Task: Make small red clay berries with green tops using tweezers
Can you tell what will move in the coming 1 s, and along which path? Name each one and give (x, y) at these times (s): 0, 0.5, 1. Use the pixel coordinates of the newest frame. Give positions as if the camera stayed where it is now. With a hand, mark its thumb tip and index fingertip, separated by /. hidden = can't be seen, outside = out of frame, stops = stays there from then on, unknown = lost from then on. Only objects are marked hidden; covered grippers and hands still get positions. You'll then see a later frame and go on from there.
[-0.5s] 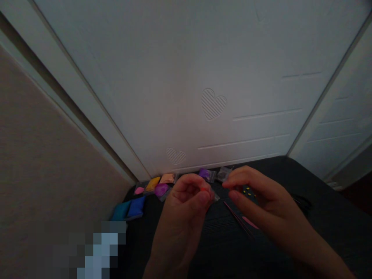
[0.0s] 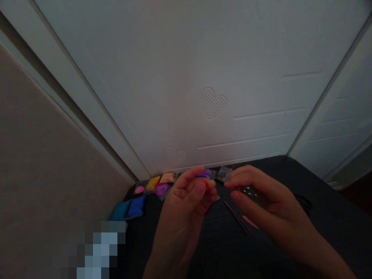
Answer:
small piece of red clay: (214, 192) (223, 198) (225, 198)
left hand: (204, 183)/(203, 168) (223, 199)/(215, 173) (217, 191)/(214, 170)
right hand: (235, 197)/(227, 191) (227, 207)/(219, 190) (230, 205)/(221, 189)

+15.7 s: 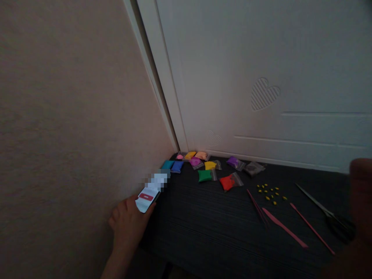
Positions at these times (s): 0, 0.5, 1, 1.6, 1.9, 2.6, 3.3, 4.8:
small piece of red clay: hidden hidden (354, 180) hidden hidden (239, 210) (236, 214) (235, 205)
left hand: (151, 203)/(136, 200) (152, 199)/(135, 198) (205, 182)/(202, 177) (235, 198)/(237, 197) (238, 201)/(239, 202) (218, 183)/(218, 183) (214, 183)/(215, 183) (230, 200)/(233, 200)

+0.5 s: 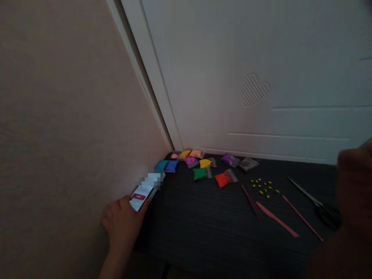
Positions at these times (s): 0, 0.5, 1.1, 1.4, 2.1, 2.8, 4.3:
small piece of red clay: hidden (339, 171) hidden hidden (234, 206) (231, 210) (230, 201)
left hand: (146, 200)/(129, 200) (200, 180)/(197, 175) (230, 194)/(232, 193) (233, 196)/(234, 198) (213, 180)/(213, 180) (209, 180)/(210, 180) (225, 196)/(228, 196)

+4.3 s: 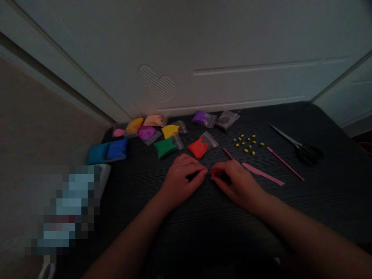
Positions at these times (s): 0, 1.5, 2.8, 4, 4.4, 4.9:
pink tweezers: (228, 154) (246, 141) (299, 126) (293, 127) (295, 127) (292, 129)
left hand: (206, 173)/(209, 171) (221, 158)/(221, 156) (209, 154)/(211, 148) (215, 158)/(218, 148) (216, 158)/(214, 150) (216, 159)/(220, 153)
right hand: (216, 179)/(213, 172) (257, 139)/(252, 145) (311, 121)/(308, 123) (301, 121)/(303, 127) (301, 121)/(303, 126) (298, 121)/(299, 127)

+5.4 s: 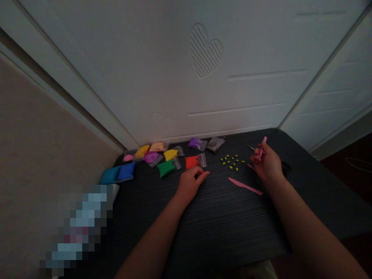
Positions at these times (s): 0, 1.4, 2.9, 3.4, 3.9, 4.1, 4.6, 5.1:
pink tweezers: (262, 148) (229, 168) (229, 169) (235, 163) (225, 165) (223, 170) (218, 165) (217, 165)
left hand: (208, 173)/(204, 177) (192, 164)/(195, 160) (201, 186)/(206, 177) (200, 182)/(199, 166) (203, 184)/(203, 169) (206, 186)/(206, 187) (200, 182)/(205, 176) (205, 186)/(201, 189)
right hand: (263, 141)/(261, 146) (221, 169)/(222, 168) (224, 168)/(221, 170) (228, 164)/(228, 165) (224, 169)/(221, 167) (222, 172)/(218, 170) stops

